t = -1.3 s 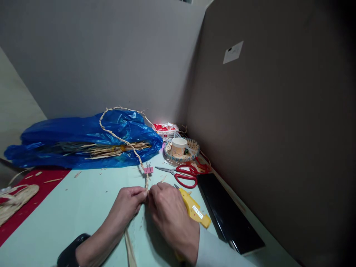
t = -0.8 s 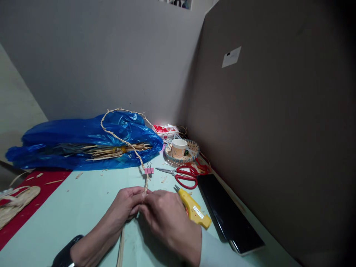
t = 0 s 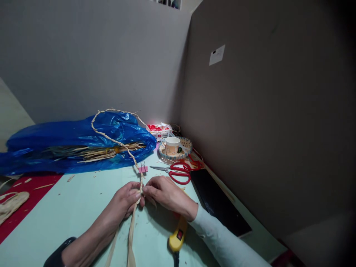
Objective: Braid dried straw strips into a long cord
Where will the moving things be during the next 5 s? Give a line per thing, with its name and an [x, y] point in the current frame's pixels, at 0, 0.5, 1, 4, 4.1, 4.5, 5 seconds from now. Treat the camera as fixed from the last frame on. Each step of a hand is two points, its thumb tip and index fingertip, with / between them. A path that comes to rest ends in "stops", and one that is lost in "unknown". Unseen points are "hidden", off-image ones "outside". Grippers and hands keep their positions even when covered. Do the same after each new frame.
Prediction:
single dried straw strip: [221, 185] [221, 185] [221, 185] hidden hidden [199, 188] [156, 187]
left hand: [147, 190]/[145, 187] [146, 194]/[146, 192] [142, 200]/[146, 207] [145, 189]/[137, 201] [145, 188]/[138, 200] [144, 188]/[138, 200] [146, 189]/[146, 194]

